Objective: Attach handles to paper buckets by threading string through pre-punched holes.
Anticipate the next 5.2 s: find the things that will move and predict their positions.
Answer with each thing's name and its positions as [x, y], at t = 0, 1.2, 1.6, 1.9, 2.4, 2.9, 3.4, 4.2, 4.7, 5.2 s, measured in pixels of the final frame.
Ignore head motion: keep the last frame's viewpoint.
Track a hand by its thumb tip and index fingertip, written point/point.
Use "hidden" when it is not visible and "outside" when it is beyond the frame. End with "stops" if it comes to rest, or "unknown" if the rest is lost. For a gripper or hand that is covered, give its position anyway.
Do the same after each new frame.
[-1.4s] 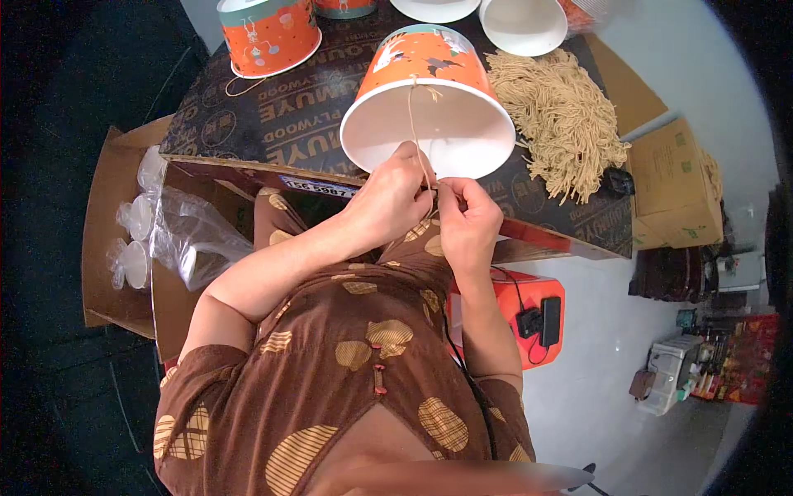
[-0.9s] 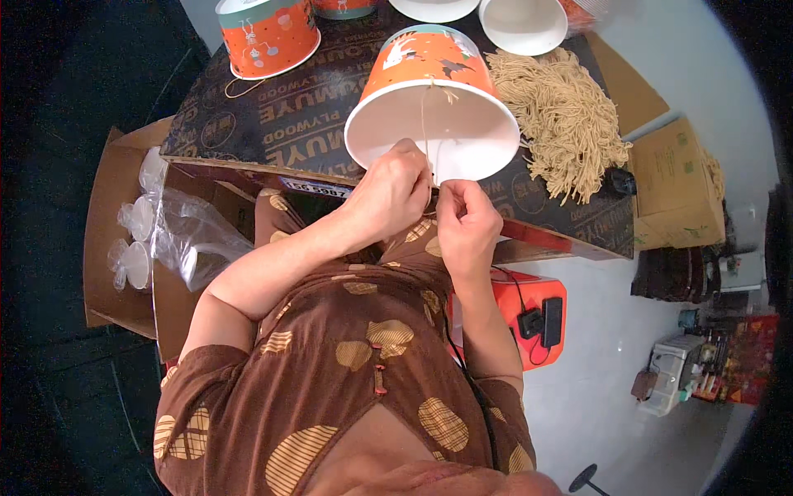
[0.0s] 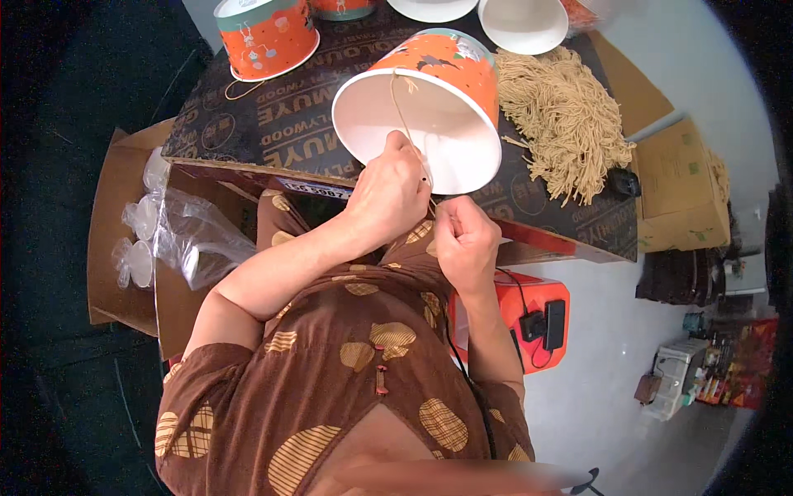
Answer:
orange paper bucket: [424, 107] [151, 101] outside outside [260, 13] [264, 25] [251, 28] stops
orange paper bucket with handle: [268, 35] [268, 35] [268, 35] [268, 35] [268, 35] [270, 72] [260, 74] [269, 76] stops
tan string handle: [406, 129] [203, 207] [208, 60] hidden hidden hidden hidden hidden hidden hidden
left hand: [417, 175]/[412, 169] [150, 134]/[108, 114] [210, 4]/[147, 9] [248, 2]/outside outside [264, 8]/outside [246, 1]/outside outside outside outside
right hand: [442, 210]/[447, 213] [488, 173]/[489, 148] [512, 173]/[507, 162] [502, 174]/[500, 165] [503, 175]/[501, 166] [501, 174]/[500, 164] [500, 174]/[500, 164] [497, 176]/[499, 165] [489, 178]/[495, 165] [485, 180]/[493, 166]

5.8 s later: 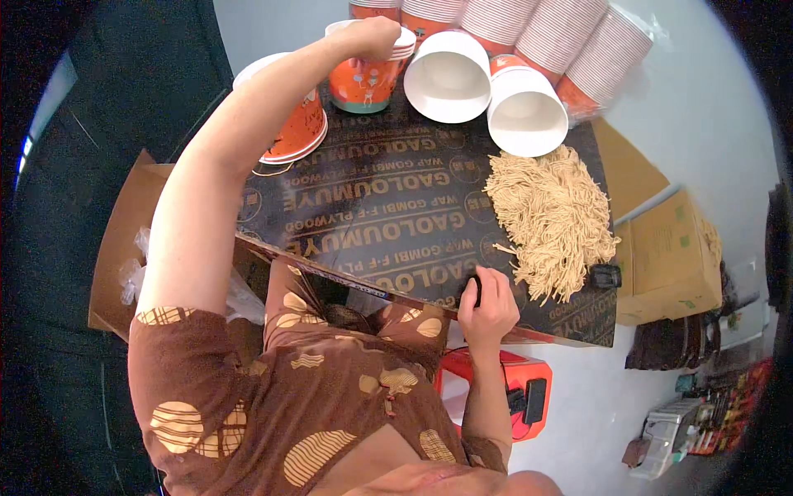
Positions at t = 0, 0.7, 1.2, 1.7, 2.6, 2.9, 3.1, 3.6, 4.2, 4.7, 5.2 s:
orange paper bucket: [372, 37] [362, 40] [383, 18] [417, 14] [456, 189] [426, 197] [399, 194] [401, 197] [406, 181] [412, 190] [416, 191]
left hand: [382, 42]/[373, 45] [370, 58]/[368, 62] [378, 38]/[381, 29] [370, 45]/[378, 33] [352, 246]/[361, 236] [359, 249]/[358, 229] [351, 246]/[365, 250] [362, 260]/[385, 257] [360, 248]/[379, 250] [366, 253]/[387, 254] [385, 253]/[397, 259]

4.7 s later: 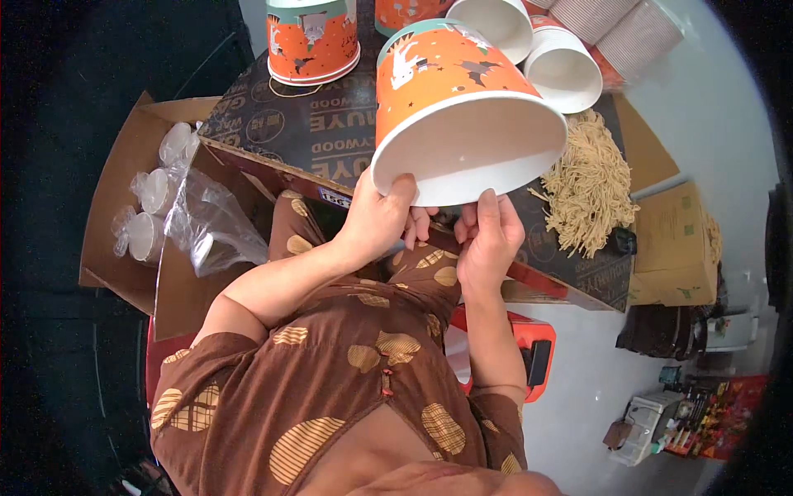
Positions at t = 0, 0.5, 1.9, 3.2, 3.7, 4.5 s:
orange paper bucket: [465, 114] [463, 118] [429, 128] [484, 144] [493, 141] [475, 149]
left hand: [407, 178]/[427, 182] [425, 181]/[434, 190] [458, 192]/[454, 192] [139, 177]/[137, 181] [145, 208]/[143, 216] [375, 236]/[362, 110]
right hand: [489, 191]/[476, 204] [485, 186]/[478, 205] [474, 196]/[463, 212] [518, 195]/[516, 212] [524, 190]/[520, 205] [514, 193]/[510, 213]

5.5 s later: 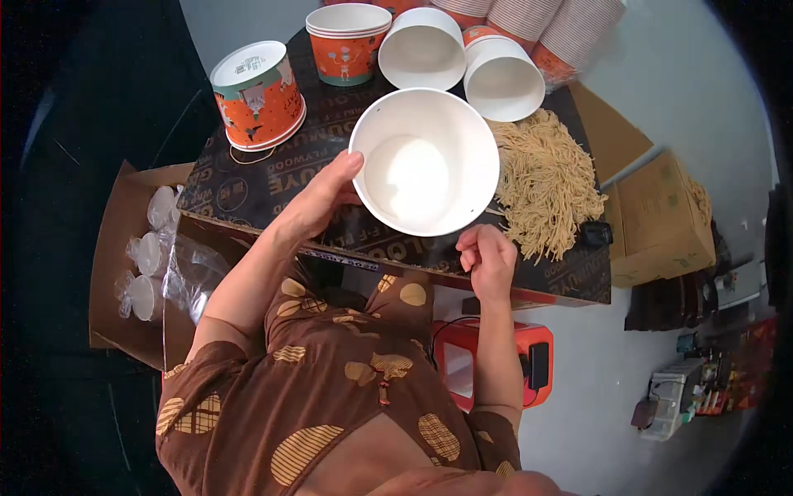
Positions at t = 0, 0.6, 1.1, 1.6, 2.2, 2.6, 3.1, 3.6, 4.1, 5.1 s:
orange paper bucket: [424, 161] [393, 153] stops
piece of tan string: hidden hidden hidden hidden hidden [540, 192] [480, 230] [456, 255] [446, 255] [467, 254]
left hand: [358, 152]/[374, 146] [320, 111]/[344, 143] [300, 158]/[318, 164] [308, 171]/[317, 168] [308, 170]/[316, 169] [309, 174]/[316, 170] [340, 243]/[350, 248] [422, 285]/[432, 276] [403, 265]/[395, 275] [368, 206]/[379, 175]
right hand: [484, 226]/[466, 244] [486, 229]/[467, 244] [521, 221]/[522, 219] [565, 194]/[567, 191] [567, 182]/[562, 173] [539, 191]/[541, 189] [451, 259]/[449, 250] [453, 258]/[456, 254] [470, 257]/[474, 233] [449, 245]/[449, 248]

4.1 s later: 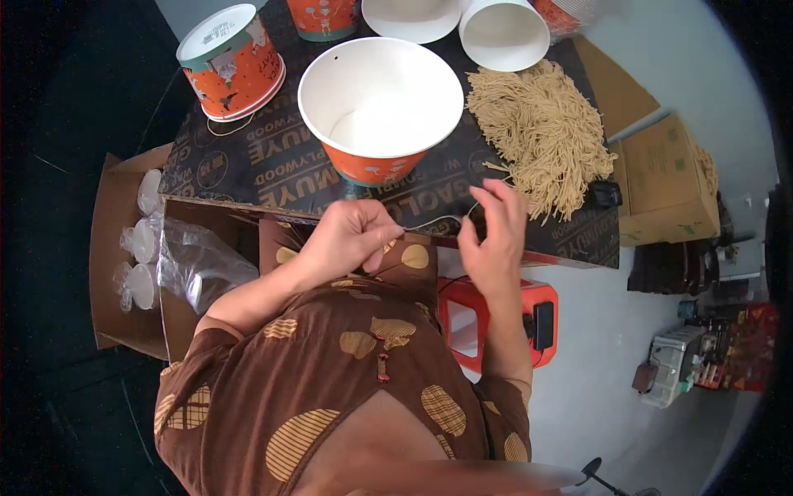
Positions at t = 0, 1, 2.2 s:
piece of tan string: [446, 218] [469, 217] [442, 208]
left hand: [399, 230]/[391, 242] [353, 170]/[362, 134] [357, 161]/[356, 150]
right hand: [472, 218]/[476, 193] [449, 207]/[448, 211] [438, 151]/[438, 160]

